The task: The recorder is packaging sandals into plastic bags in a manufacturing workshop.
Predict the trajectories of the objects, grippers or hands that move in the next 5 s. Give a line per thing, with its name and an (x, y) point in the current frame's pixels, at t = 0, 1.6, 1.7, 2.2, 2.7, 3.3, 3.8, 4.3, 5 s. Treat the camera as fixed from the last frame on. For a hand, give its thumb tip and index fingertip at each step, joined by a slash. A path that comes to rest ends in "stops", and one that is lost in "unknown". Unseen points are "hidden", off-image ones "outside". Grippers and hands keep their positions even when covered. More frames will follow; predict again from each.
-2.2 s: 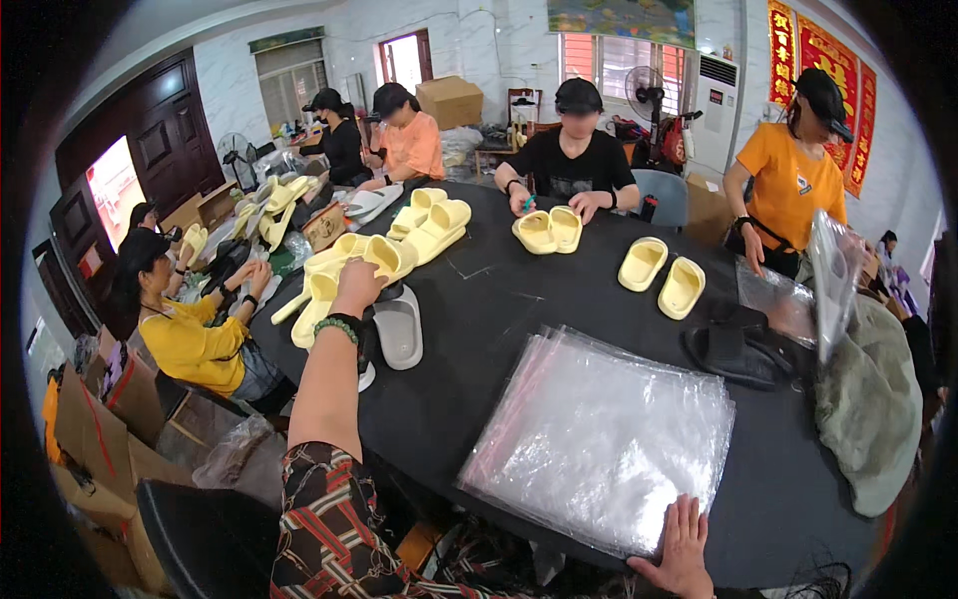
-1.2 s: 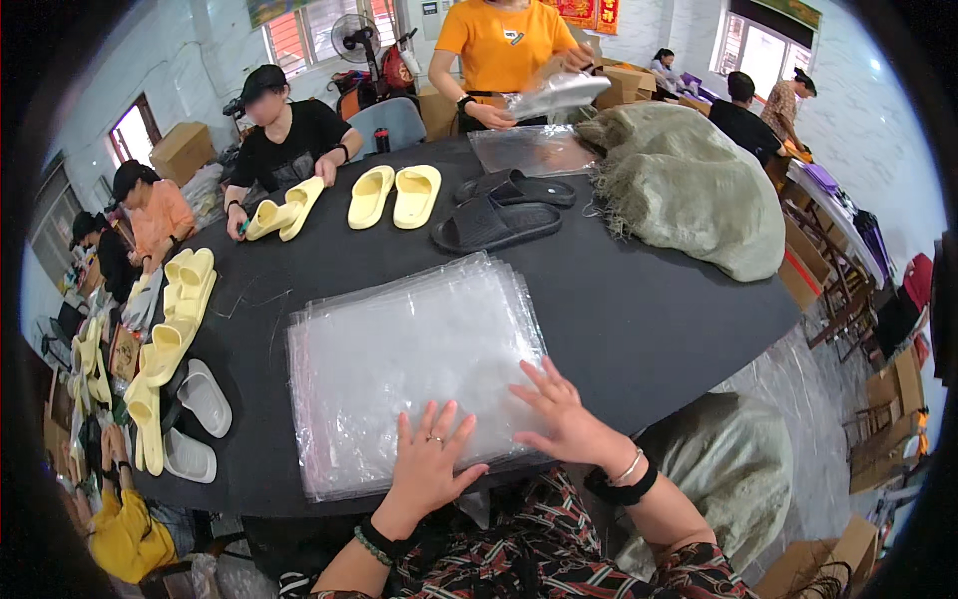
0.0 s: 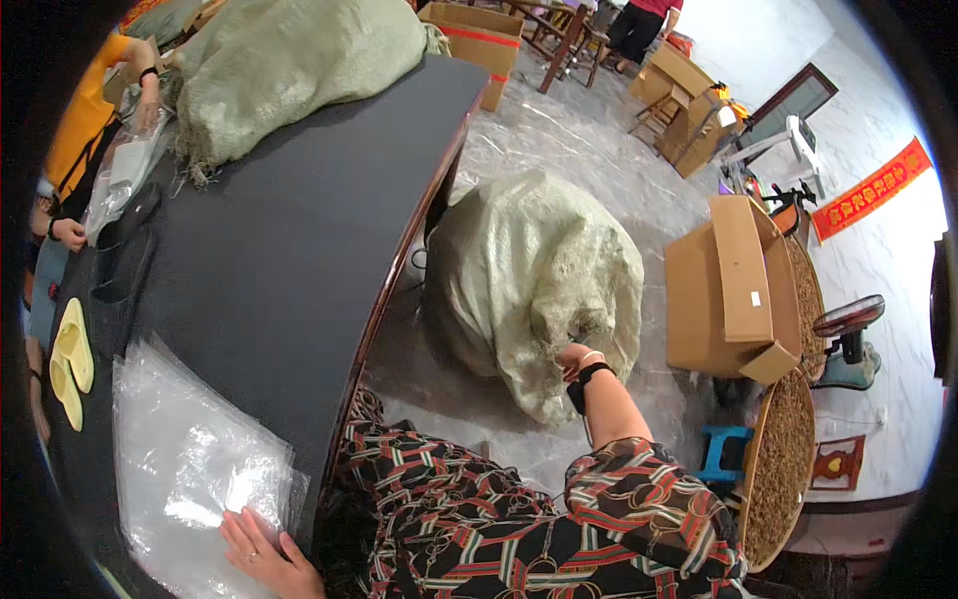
green woven sack: (531, 292) (523, 277) (530, 268) (506, 282) (511, 265) (512, 296) (503, 347) (485, 353) (431, 353)
left hand: (284, 531)/(243, 511) (320, 572)/(296, 544) (385, 518)/(386, 494) (513, 339)/(476, 328) (465, 320)/(480, 316) (429, 367)/(445, 349) (330, 451)/(350, 430) (351, 435)/(370, 415) (311, 384)/(329, 360)
right hand: (557, 368)/(563, 372) (642, 149)/(626, 145) (600, 82)/(588, 84) (418, 117)/(423, 112) (483, 154)/(480, 156) (596, 333)/(628, 324) (674, 307)/(664, 293) (637, 359)/(632, 346) (341, 297)/(313, 260)

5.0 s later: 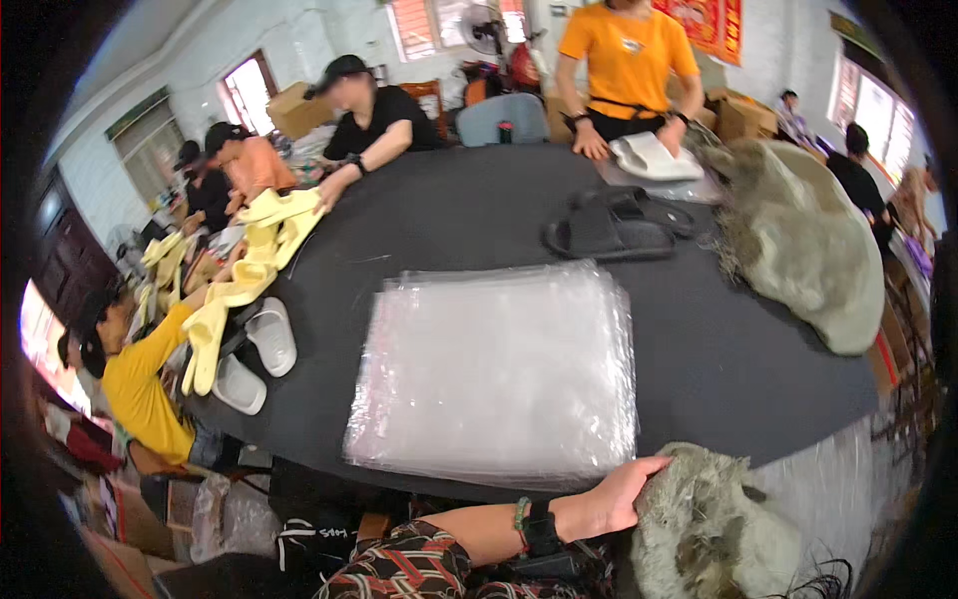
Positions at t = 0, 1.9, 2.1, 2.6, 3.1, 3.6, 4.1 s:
green woven sack: (711, 532) (704, 572) (698, 579) (706, 573) (703, 566) (712, 575) (712, 575)
left hand: (674, 460)/(694, 465) (643, 558)/(663, 565) (615, 549)/(613, 549) (607, 536)/(607, 539) (609, 538)/(611, 541) (676, 554)/(698, 540) (610, 561)/(602, 548)
right hand: (689, 434)/(708, 394) outside outside (683, 590)/(718, 582) (802, 545)/(796, 542) (593, 592)/(596, 586) (728, 553)/(733, 541)

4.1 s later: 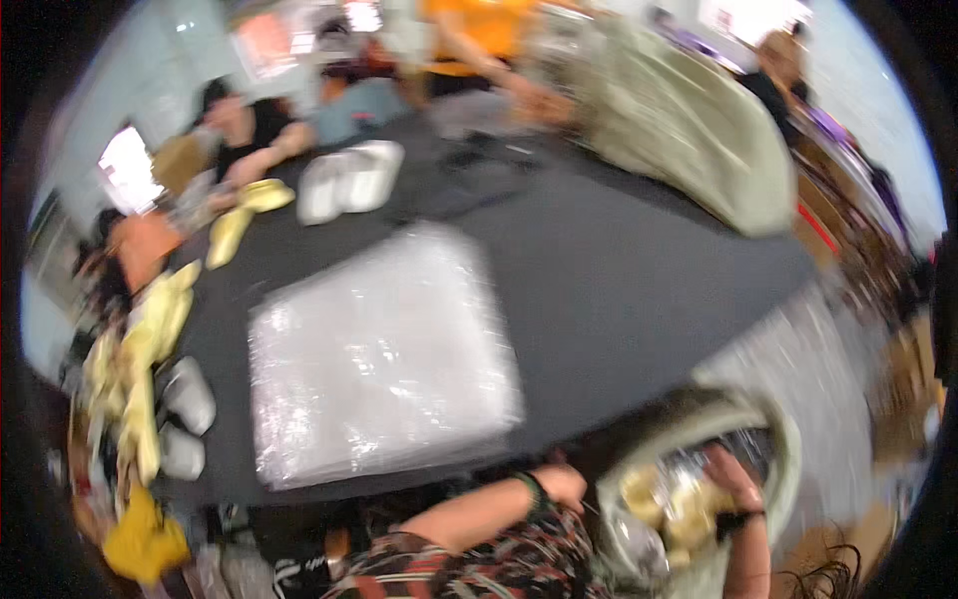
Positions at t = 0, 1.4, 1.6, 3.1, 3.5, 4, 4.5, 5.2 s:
green woven sack: (696, 487) (698, 463) (688, 487) (665, 509) stops
pair of white ribbed sandals: (638, 545) (638, 545) (638, 545) (644, 543) (642, 548) (642, 544) (659, 557) (782, 329)
clear plastic sandal bag: (638, 545) (638, 545) (638, 545) (643, 543) (642, 548) (642, 544) (658, 557) (775, 332)
left hand: (578, 513)/(566, 502) (608, 499)/(609, 495) (611, 490)/(616, 486) (384, 420)/(348, 352) (386, 419)/(386, 385) (391, 442)/(386, 412) (390, 430)/(386, 400) (372, 420)/(371, 394)
right hand: (705, 465)/(706, 451) (778, 410)/(786, 391) (740, 421)/(742, 406) (641, 548)/(650, 532) (646, 549)/(644, 536) (638, 553)/(637, 537) (682, 551)/(682, 543) (889, 389)/(884, 361)

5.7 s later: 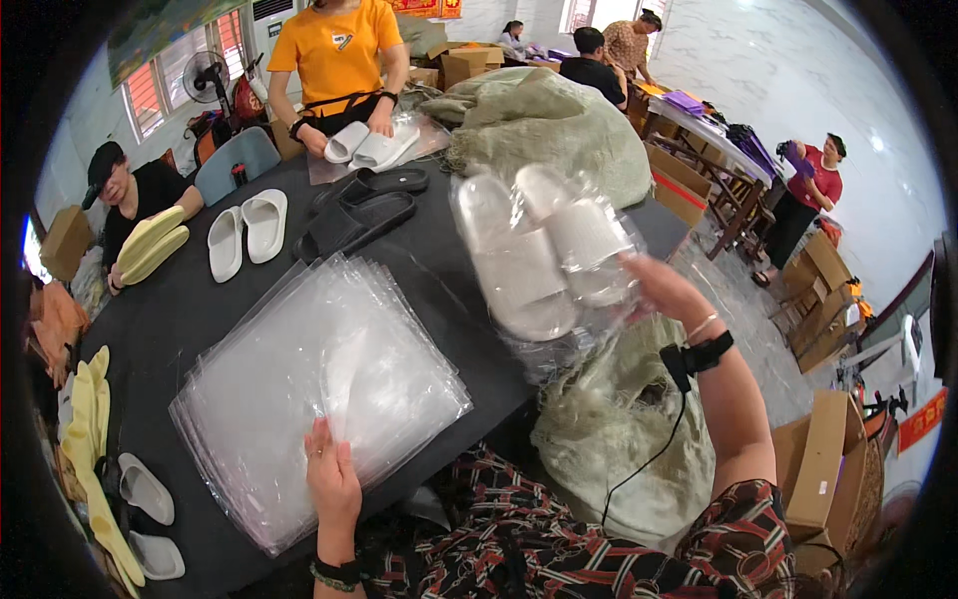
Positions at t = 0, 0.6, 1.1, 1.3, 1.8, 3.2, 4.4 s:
pair of white ribbed sandals: (542, 252) (518, 271) (518, 271) (518, 271) (518, 271) (518, 271) (281, 328)
clear plastic sandal bag: (546, 267) (523, 285) (523, 285) (523, 285) (523, 285) (523, 285) (260, 335)
left hand: (341, 445)/(328, 422) (336, 450)/(320, 423) (340, 448)/(327, 421) (341, 455)/(325, 430) (338, 444)/(327, 421) (401, 463)/(371, 421) (419, 465)/(393, 443)
right hand: (625, 261)/(618, 266) (582, 443)/(589, 409) (580, 524)/(582, 522) (569, 523)/(563, 520) (438, 399)/(411, 367) (431, 457)/(394, 409) (359, 313)/(314, 312)

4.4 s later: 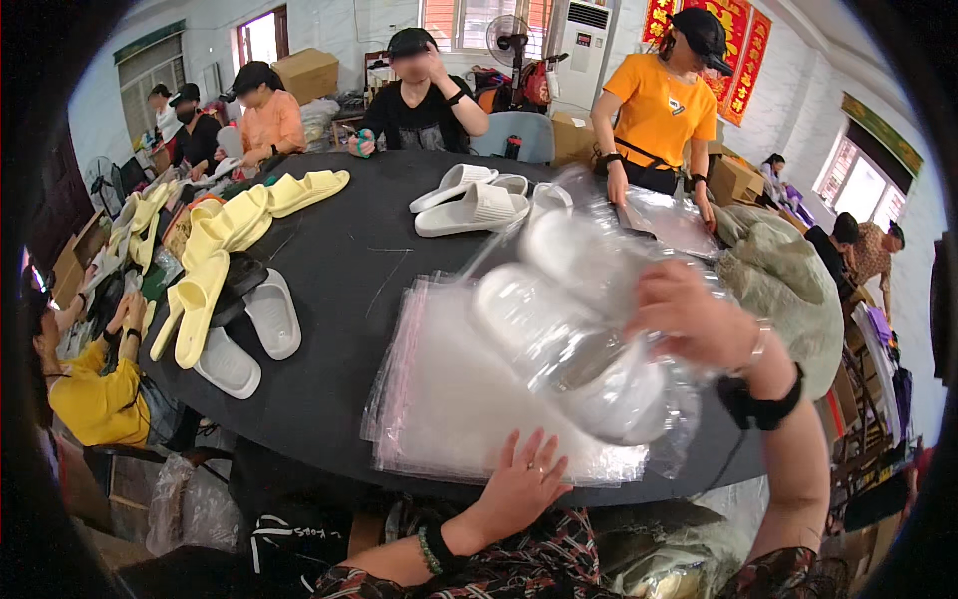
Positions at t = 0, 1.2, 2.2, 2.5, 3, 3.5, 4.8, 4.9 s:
pair of white ribbed sandals: (576, 322) (499, 394) stops
clear plastic sandal bag: (584, 322) (509, 391) (542, 381) (540, 385) (509, 393) (499, 396) (505, 391) (504, 390)
left hand: (564, 490)/(561, 461) (548, 530)/(561, 505) (579, 301)/(567, 287) (597, 274)/(586, 269) (423, 326)/(408, 322) (443, 375)/(420, 364) (398, 317)/(411, 328) (415, 334)/(427, 341)
right hand: (655, 362)/(633, 339) (603, 421)/(619, 396) (610, 448)/(629, 423) (615, 452)/(632, 423) (598, 449)/(608, 365) (593, 458)/(604, 372) (584, 458)/(600, 374) (584, 458)/(599, 375)

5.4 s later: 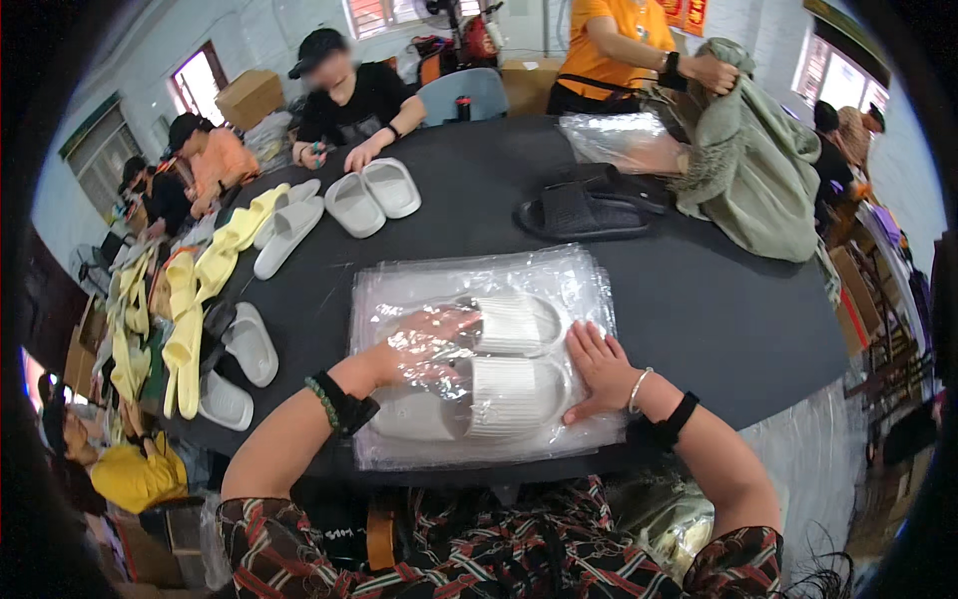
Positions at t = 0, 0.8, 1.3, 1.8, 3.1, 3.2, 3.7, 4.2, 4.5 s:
pair of white ribbed sandals: (472, 368) (470, 362) (275, 339) (499, 313) (494, 399) (493, 401) (410, 397) (169, 289) (185, 295)
clear plastic sandal bag: (479, 368) (490, 362) (441, 351) stops
left hand: (455, 381)/(475, 322) (464, 372)/(485, 349) (265, 336)/(267, 324) (490, 320)/(494, 309) (505, 395)/(500, 386) (501, 397)/(495, 390) (429, 383)/(425, 377) (157, 291)/(156, 288) (276, 293)/(258, 266)

